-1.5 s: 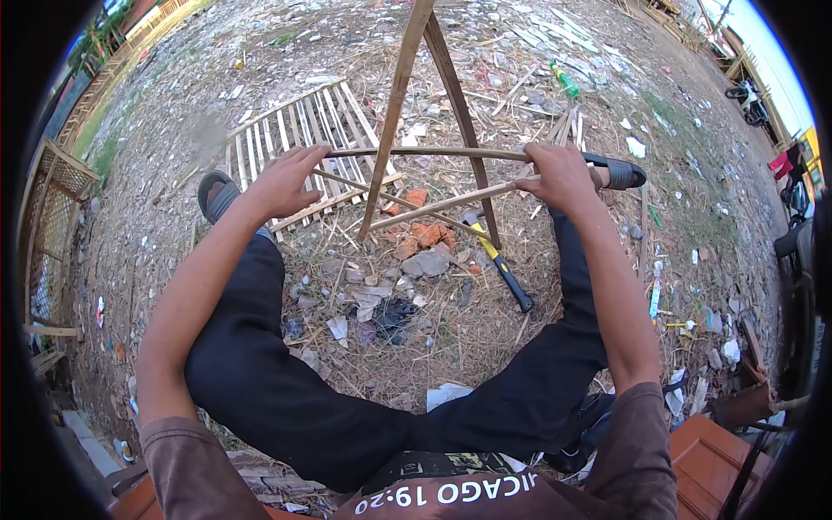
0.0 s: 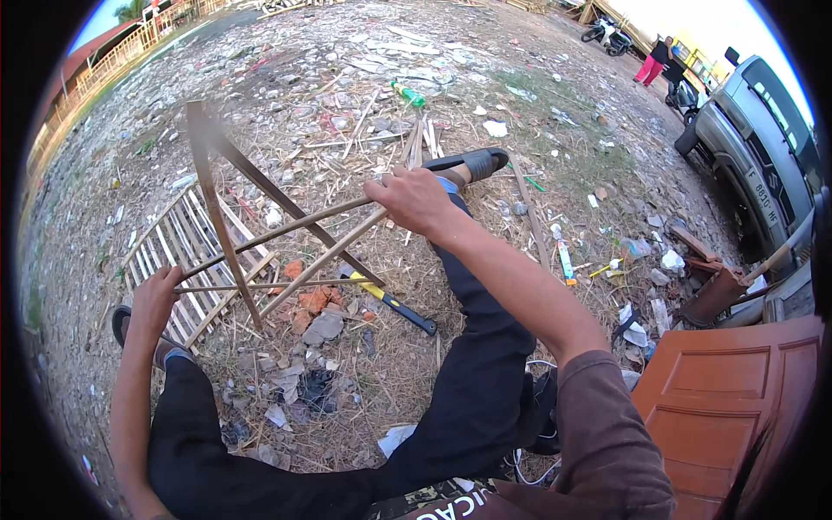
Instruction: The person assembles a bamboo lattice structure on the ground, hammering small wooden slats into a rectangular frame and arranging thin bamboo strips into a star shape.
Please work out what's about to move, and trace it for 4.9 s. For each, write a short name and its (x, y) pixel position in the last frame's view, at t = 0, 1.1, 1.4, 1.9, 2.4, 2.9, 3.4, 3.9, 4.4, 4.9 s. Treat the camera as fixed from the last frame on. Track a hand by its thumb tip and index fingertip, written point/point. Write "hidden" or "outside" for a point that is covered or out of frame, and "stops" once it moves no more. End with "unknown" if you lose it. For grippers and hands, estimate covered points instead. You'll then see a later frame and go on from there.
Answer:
bamboo star frame: (279, 240) (255, 208) (128, 224) (163, 473) (211, 519) outside outside outside (197, 517) (197, 517)
left hand: (175, 296)/(175, 279) (163, 288)/(154, 268) (66, 346)/(50, 333) outside outside outside (193, 499)/(176, 492) (216, 430)/(205, 422) (195, 473)/(193, 475) (208, 414)/(206, 404)
right hand: (388, 197)/(378, 187) (409, 129)/(380, 106) (381, 146)/(373, 97) (407, 258)/(397, 240) (389, 183)/(370, 157) (343, 209)/(329, 192) (357, 257)/(349, 245) (356, 275)/(341, 262) (350, 280)/(343, 275) (267, 278)/(260, 272)

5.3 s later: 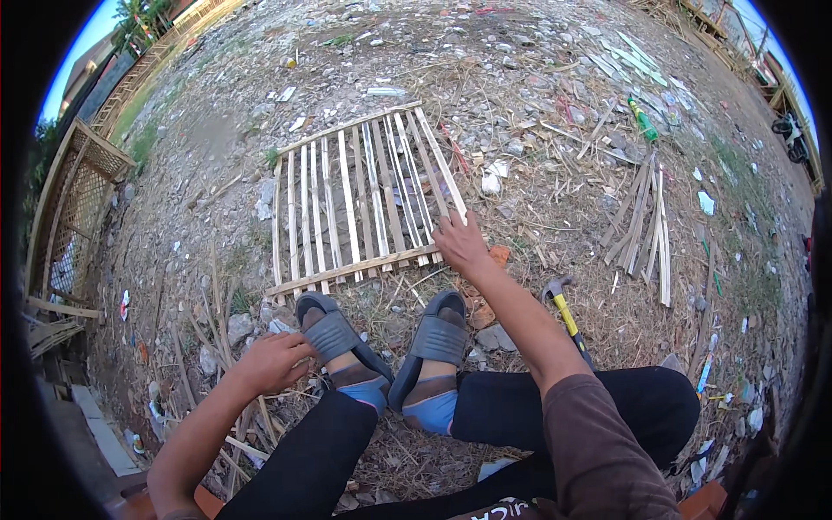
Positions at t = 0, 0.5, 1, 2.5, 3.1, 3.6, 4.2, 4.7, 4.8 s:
rectangular slatted bamboo panel: (361, 198) (342, 184) (316, 137) (358, 139) (380, 131) (339, 118) (221, 161) (184, 202) (186, 202)
left hand: (307, 365)/(309, 355) (291, 321)/(297, 302) (254, 271)/(249, 233) (240, 195)/(219, 133) (324, 142)/(312, 115) (286, 108)/(262, 82) (116, 208)/(108, 202) (89, 275)/(90, 273) (90, 275)/(91, 274)
right hand: (444, 240)/(444, 238) (436, 217)/(429, 201) (458, 143)/(466, 129) (478, 100)/(482, 80) (515, 119)/(514, 130) (549, 194)/(571, 168) (357, 184)/(365, 158) (570, 292)/(577, 271) (575, 333)/(589, 319)

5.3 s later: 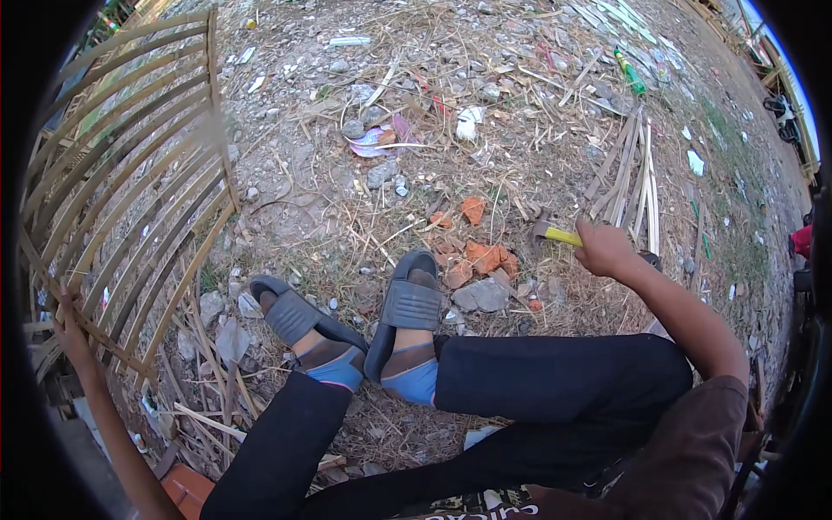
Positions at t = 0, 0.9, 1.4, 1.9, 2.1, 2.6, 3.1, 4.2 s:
rectangular slatted bamboo panel: (137, 192) (144, 201) (149, 201) (151, 192) (146, 178) (146, 163) (148, 159) (150, 125)
claw hammer with yellow and black handle: (582, 242) (518, 95) (485, 194) (536, 89) (469, 136) (584, 89) (402, 129) (616, 204)
left hand: (61, 292)/(66, 286) (56, 298)/(55, 287) (57, 305)/(63, 304) (60, 309)/(64, 304) (65, 310)/(68, 303) (71, 304)/(72, 295) (75, 302)/(72, 295) (130, 203)/(119, 192)
right hand: (572, 254)/(579, 234) (522, 99)/(528, 101) (492, 204)/(485, 192) (543, 95)/(546, 93) (466, 143)/(469, 139) (585, 104)/(589, 107) (414, 136)/(420, 134) (618, 214)/(624, 211)

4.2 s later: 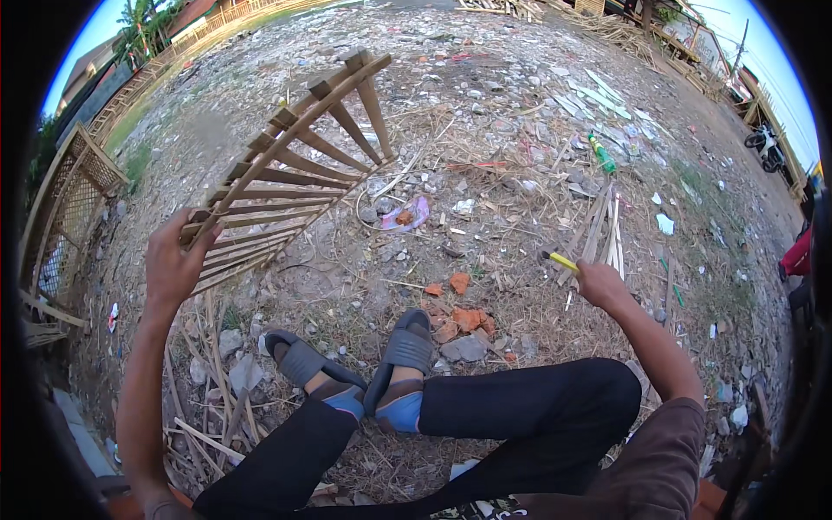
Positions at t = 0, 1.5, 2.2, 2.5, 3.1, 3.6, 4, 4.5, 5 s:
rectangular slatted bamboo panel: (286, 188) (411, 248) stops
claw hammer with yellow and black handle: (569, 266) (568, 346) (568, 346) (568, 346) (568, 346) (568, 346) (572, 339) (560, 294) (563, 273)
flat bamboo slat: hidden (601, 254) (600, 238) (562, 194) (414, 235) (506, 224) (517, 221) (525, 233) (512, 229)
left hand: (211, 229)/(199, 218) (369, 326)/(375, 308) (372, 321)/(372, 301) (381, 230)/(382, 224) (316, 150)/(343, 164) (512, 177)/(508, 183) (495, 103)/(500, 128) (513, 111)/(507, 153) (498, 96)/(495, 137)
right hand: (578, 277)/(584, 273) (589, 301)/(596, 299) (600, 251)/(596, 255) (536, 269)/(542, 273) (547, 323)/(551, 313) (565, 373)/(566, 366) (568, 359)/(572, 354) (544, 299)/(549, 296) (548, 278)/(554, 278)

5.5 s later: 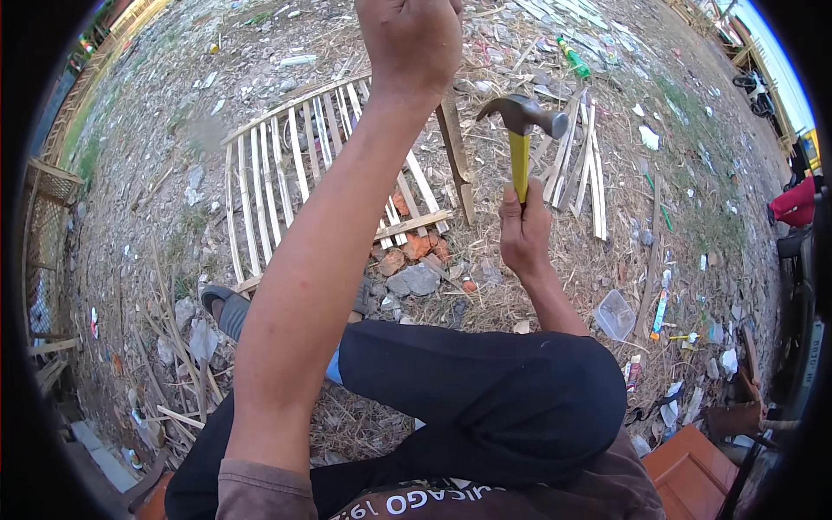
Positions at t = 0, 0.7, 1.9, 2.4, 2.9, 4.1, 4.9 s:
claw hammer with yellow and black handle: (520, 169) (500, 204) (539, 155) (550, 140) (583, 164) (517, 195) (501, 194)
left hand: outside outside/(407, 1) outside outside outside outside outside
right hand: (508, 197)/(513, 198) (493, 218)/(503, 220) (523, 175)/(518, 177) (531, 156)/(522, 166) (537, 174)/(529, 177) (509, 212)/(513, 213) (510, 206)/(512, 211)

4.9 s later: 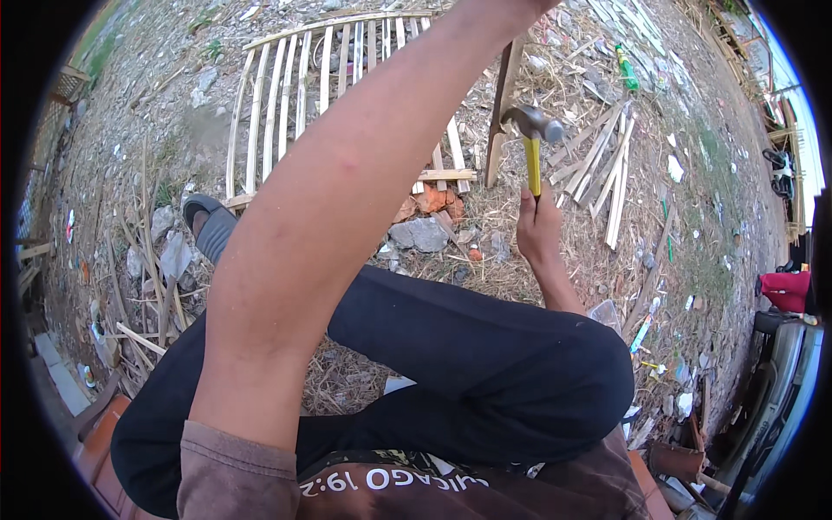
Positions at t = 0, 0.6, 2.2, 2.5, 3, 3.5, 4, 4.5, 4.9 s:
claw hammer with yellow and black handle: (534, 172) (539, 192) (573, 177) (528, 173) (518, 179) (489, 205) (513, 197) (519, 178) (534, 173)
flat bamboo slat: (503, 97) (515, 96) (475, 94) (483, 93) (482, 94) (483, 96) (486, 101) (481, 97) (460, 97)
right hand: (536, 186)/(534, 192) (526, 200)/(530, 205) (561, 197)/(544, 207) (535, 186)/(509, 206) (512, 198)/(506, 205) (497, 214)/(500, 219) (513, 198)/(510, 202) (514, 198)/(512, 206) (527, 191)/(510, 206)

